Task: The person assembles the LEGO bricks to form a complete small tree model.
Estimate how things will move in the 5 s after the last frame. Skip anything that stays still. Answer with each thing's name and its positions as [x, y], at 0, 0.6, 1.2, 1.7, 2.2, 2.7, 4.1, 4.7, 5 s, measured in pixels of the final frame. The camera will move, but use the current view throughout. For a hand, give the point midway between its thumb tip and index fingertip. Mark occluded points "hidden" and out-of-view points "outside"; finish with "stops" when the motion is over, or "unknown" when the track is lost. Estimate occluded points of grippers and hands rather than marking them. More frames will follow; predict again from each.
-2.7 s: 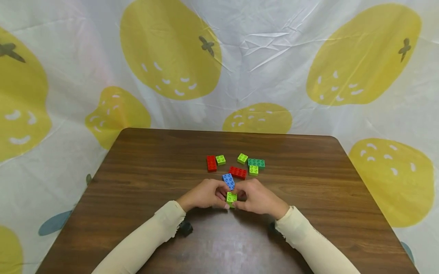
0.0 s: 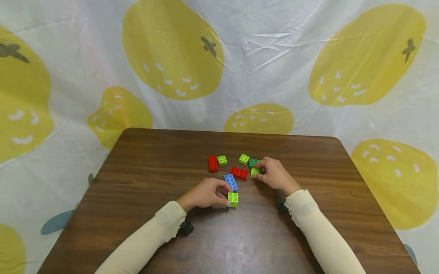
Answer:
lime green square brick: [255, 172] [254, 174] [242, 181] [234, 192] stops
left hand: [233, 196] [233, 196] [233, 196] [233, 196] [232, 196] [228, 188] [219, 160] [215, 162] [213, 161]
right hand: [254, 170] [254, 173] [242, 180] [235, 190] stops

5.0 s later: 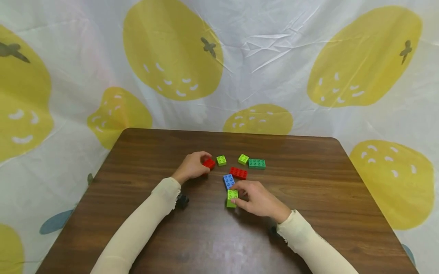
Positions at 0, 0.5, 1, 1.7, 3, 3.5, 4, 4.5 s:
red rectangular brick: [209, 163] [209, 166] [217, 176] [223, 189] stops
left hand: [213, 161] [216, 164] [225, 174] [231, 187] stops
right hand: [232, 193] [233, 192] [233, 193] [234, 195] [234, 195] [233, 194] [240, 180] [240, 168]

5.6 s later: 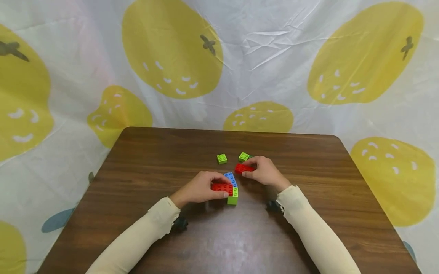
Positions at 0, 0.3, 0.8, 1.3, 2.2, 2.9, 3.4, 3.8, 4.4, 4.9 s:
red rectangular brick: [244, 169] [244, 172] [245, 182] [244, 190] stops
blue rectangular brick: [230, 179] [230, 179] [230, 179] [230, 179] [230, 179] [230, 179] [230, 179] [229, 178] [230, 175] [227, 169]
left hand: [231, 186] [231, 187] [231, 187] [231, 187] [231, 187] [230, 172] [233, 172] [234, 176] [233, 173] [230, 168]
right hand: [243, 168] [242, 170] [243, 180] [240, 188] stops

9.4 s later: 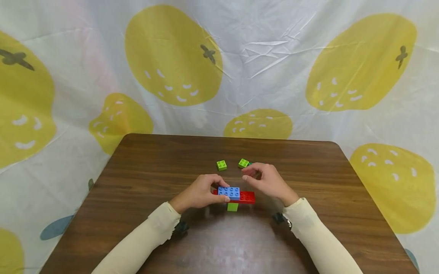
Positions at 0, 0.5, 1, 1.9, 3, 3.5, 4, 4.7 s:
lime green square brick: [244, 163] [244, 163] [243, 164] [245, 163] [247, 179] [246, 192] stops
right hand: [244, 174] [245, 160] [244, 160] [245, 161] [247, 177] [245, 189] [243, 193] [243, 194]

